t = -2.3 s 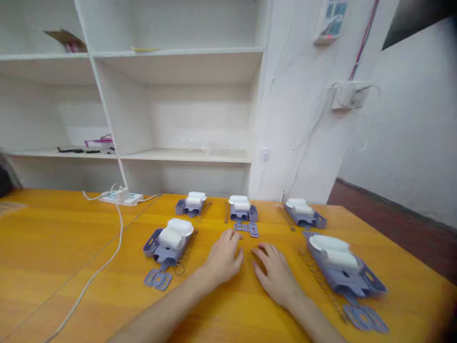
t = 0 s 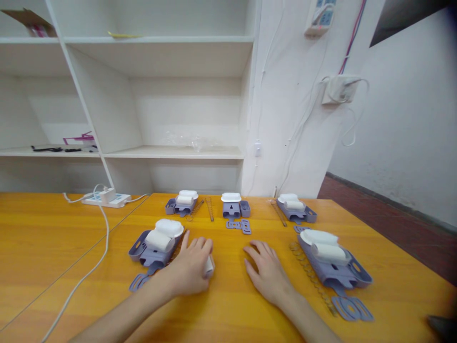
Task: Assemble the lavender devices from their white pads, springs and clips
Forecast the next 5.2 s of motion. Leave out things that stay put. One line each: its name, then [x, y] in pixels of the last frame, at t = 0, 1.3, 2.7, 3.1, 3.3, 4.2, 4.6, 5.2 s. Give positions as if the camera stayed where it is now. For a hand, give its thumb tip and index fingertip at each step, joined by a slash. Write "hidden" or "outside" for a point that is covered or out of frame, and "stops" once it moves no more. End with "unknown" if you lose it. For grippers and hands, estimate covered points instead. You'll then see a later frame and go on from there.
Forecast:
white cylindrical roller: [209, 265] [186, 270] stops
clear plastic cover: [209, 269] [187, 274] stops
white oval pad: [231, 197] [232, 206] [200, 244] stops
long wire spring: [210, 209] [210, 209] [210, 209] [210, 209] [217, 212] [230, 241] [248, 250] [234, 253]
left hand: [205, 276]/[212, 259] [234, 210]/[229, 199] [220, 228]/[218, 224] [222, 229]/[221, 225] [220, 230]/[221, 225] [243, 248]/[241, 229] [258, 294]/[261, 269] [228, 258]/[236, 243]
right hand: [250, 260]/[243, 250] [250, 261]/[243, 250] [249, 260]/[243, 250] [249, 260]/[243, 250] [249, 260]/[243, 250] [251, 258]/[246, 235] [271, 240]/[273, 224] [264, 241]/[267, 238]

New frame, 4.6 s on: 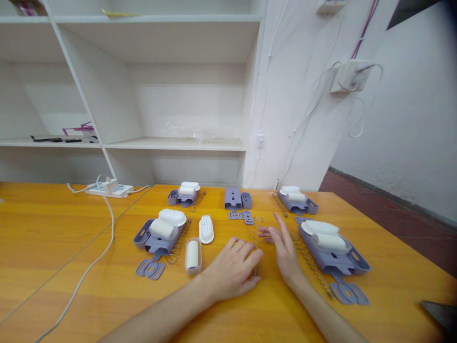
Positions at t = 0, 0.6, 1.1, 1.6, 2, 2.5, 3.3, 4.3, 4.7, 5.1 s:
long wire spring: [258, 235] [248, 235] [238, 243] [265, 223] [268, 221] [264, 220] [255, 221] [270, 225] [258, 223] [268, 217]
left hand: [260, 279]/[264, 257] [231, 246]/[239, 232] [229, 236]/[224, 220] [240, 255]/[246, 237] [245, 257]/[249, 239] [246, 256]/[248, 240] [246, 258]/[249, 239] [244, 258]/[248, 246] [246, 258]/[245, 254] [245, 258]/[245, 254]
right hand: [273, 229]/[275, 214] [266, 230]/[269, 228] [250, 255]/[245, 242] [254, 239]/[258, 235] [256, 235]/[257, 230] [255, 235]/[256, 228] [257, 235]/[254, 229] [251, 253]/[247, 226] [262, 238]/[271, 252] [262, 234]/[269, 219]

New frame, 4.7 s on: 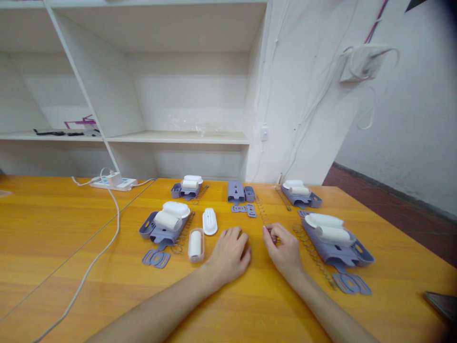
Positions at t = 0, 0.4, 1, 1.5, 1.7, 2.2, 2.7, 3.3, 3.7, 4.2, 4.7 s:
long wire spring: [263, 214] [273, 209] [277, 210] [270, 215] stops
lavender slotted device body: [236, 191] [236, 191] [236, 191] [236, 191] [236, 189] [236, 196] [250, 229] [248, 232] [248, 229] [248, 232] [245, 233]
left hand: [249, 249]/[249, 246] [249, 249]/[249, 245] [245, 228]/[244, 222] [248, 212]/[239, 201] [246, 212]/[237, 200] [241, 208]/[237, 194] [247, 250]/[244, 234] [238, 252]/[240, 224] [235, 251]/[246, 229] [245, 226]/[241, 221] [236, 209]/[238, 211]
right hand: [265, 230]/[275, 244] [266, 226]/[272, 211] [265, 226]/[266, 222] [267, 228]/[264, 226] [267, 228]/[264, 226] [266, 230]/[263, 225] [268, 226]/[266, 221] [266, 226]/[262, 222] stops

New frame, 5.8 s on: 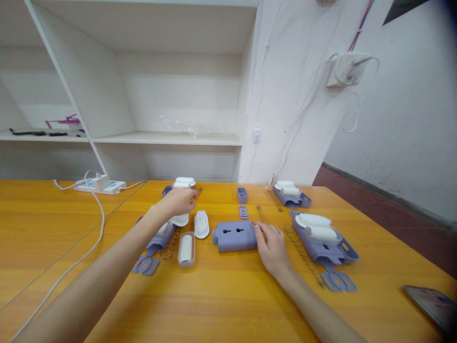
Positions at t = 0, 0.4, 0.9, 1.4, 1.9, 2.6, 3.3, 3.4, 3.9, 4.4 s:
long wire spring: [199, 193] [201, 196] [211, 196] [211, 196] [211, 196] [211, 196] [211, 196] [211, 196] [225, 187] [223, 191]
white oval pad: [179, 219] [191, 222] [188, 217] [170, 211] stops
left hand: [192, 203]/[195, 201] [188, 225]/[197, 218] [186, 222]/[192, 209] [165, 212]/[177, 203] [210, 226]/[211, 215] [229, 206]/[232, 196] [230, 205]/[237, 192] [231, 205]/[237, 193] [231, 204]/[236, 198] [216, 210]/[218, 204]

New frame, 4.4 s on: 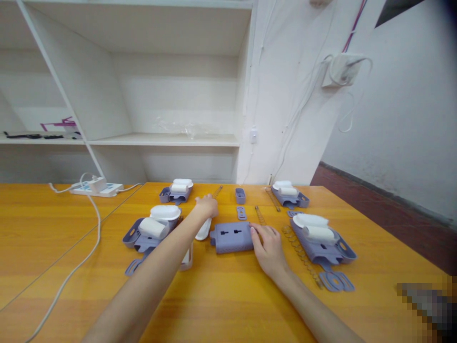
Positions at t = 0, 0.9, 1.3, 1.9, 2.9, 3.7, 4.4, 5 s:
white cylindrical roller: [186, 256] [186, 256] [186, 256] [186, 256] [218, 242] [228, 235] [230, 231] [248, 237]
clear plastic cover: [187, 259] [187, 259] [187, 259] [187, 259] [225, 241] [261, 230] [257, 231] hidden
white oval pad: [204, 230] [204, 230] [202, 230] [209, 218] stops
long wire spring: [217, 193] [190, 197] hidden hidden hidden hidden hidden hidden
left hand: [214, 211]/[216, 205] [209, 217]/[204, 212] [210, 221]/[207, 208] [208, 222]/[205, 214] [222, 229]/[228, 231] [230, 225]/[229, 225] [236, 225]/[234, 216] [242, 231]/[246, 224]
right hand: [254, 230]/[248, 227] [253, 230]/[248, 227] [253, 231]/[247, 228] [251, 232]/[247, 227] [240, 260]/[253, 225] [256, 237]/[264, 220] [254, 230]/[257, 229] [248, 245]/[247, 221]

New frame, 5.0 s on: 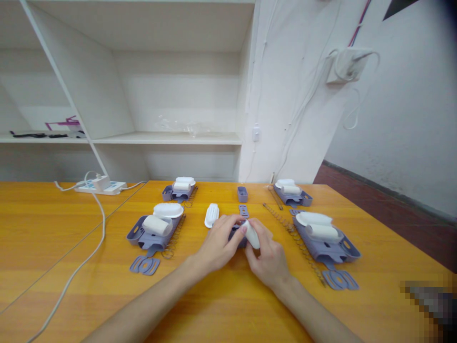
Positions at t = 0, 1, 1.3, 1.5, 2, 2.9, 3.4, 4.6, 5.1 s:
white cylindrical roller: [251, 234] [248, 236] [246, 236] [247, 244] [247, 246] [246, 242] [246, 242] [245, 243] [243, 240]
lavender slotted device body: [238, 236] [225, 239] [224, 241] [225, 243] stops
left hand: [246, 229]/[249, 222] [231, 257]/[223, 236] [231, 259]/[223, 236] [232, 261]/[225, 238] [231, 259]/[224, 235] stops
right hand: [251, 243]/[250, 218] [248, 242]/[246, 224] [247, 243]/[241, 226] [244, 246]/[239, 232] [244, 246]/[235, 236] [244, 240]/[247, 230] [245, 241]/[245, 226] [245, 241]/[239, 227] [245, 241]/[240, 223]

